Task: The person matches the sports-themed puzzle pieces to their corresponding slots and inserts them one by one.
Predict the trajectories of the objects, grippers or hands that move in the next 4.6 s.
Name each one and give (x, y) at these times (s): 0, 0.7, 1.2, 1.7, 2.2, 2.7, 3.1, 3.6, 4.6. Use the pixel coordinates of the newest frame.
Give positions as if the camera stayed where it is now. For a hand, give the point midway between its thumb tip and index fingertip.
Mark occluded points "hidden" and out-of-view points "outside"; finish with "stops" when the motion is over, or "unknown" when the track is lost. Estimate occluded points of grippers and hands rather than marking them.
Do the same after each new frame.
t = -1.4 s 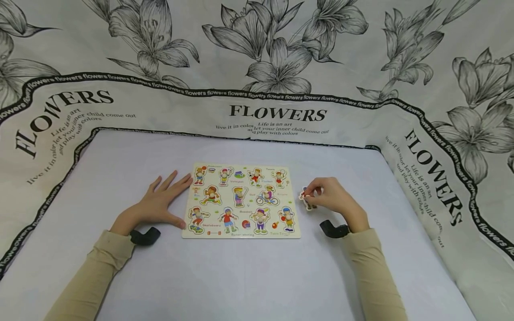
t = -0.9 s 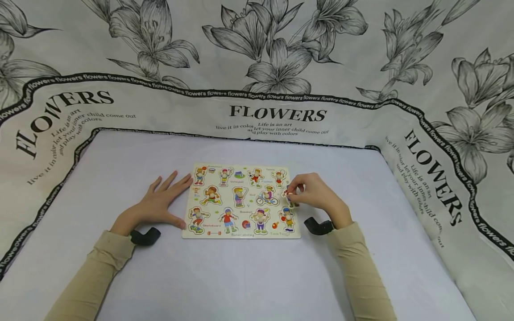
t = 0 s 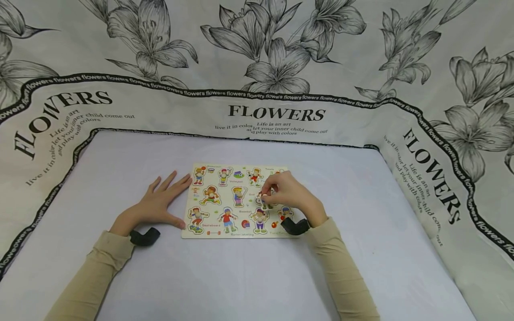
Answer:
roller-skating child puzzle piece: (264, 200) (241, 203) (225, 212) (224, 220) (227, 222) stops
right hand: (271, 197) (247, 200) (233, 208) (230, 217) (232, 220) (234, 220) (235, 220) (235, 220) (241, 207)

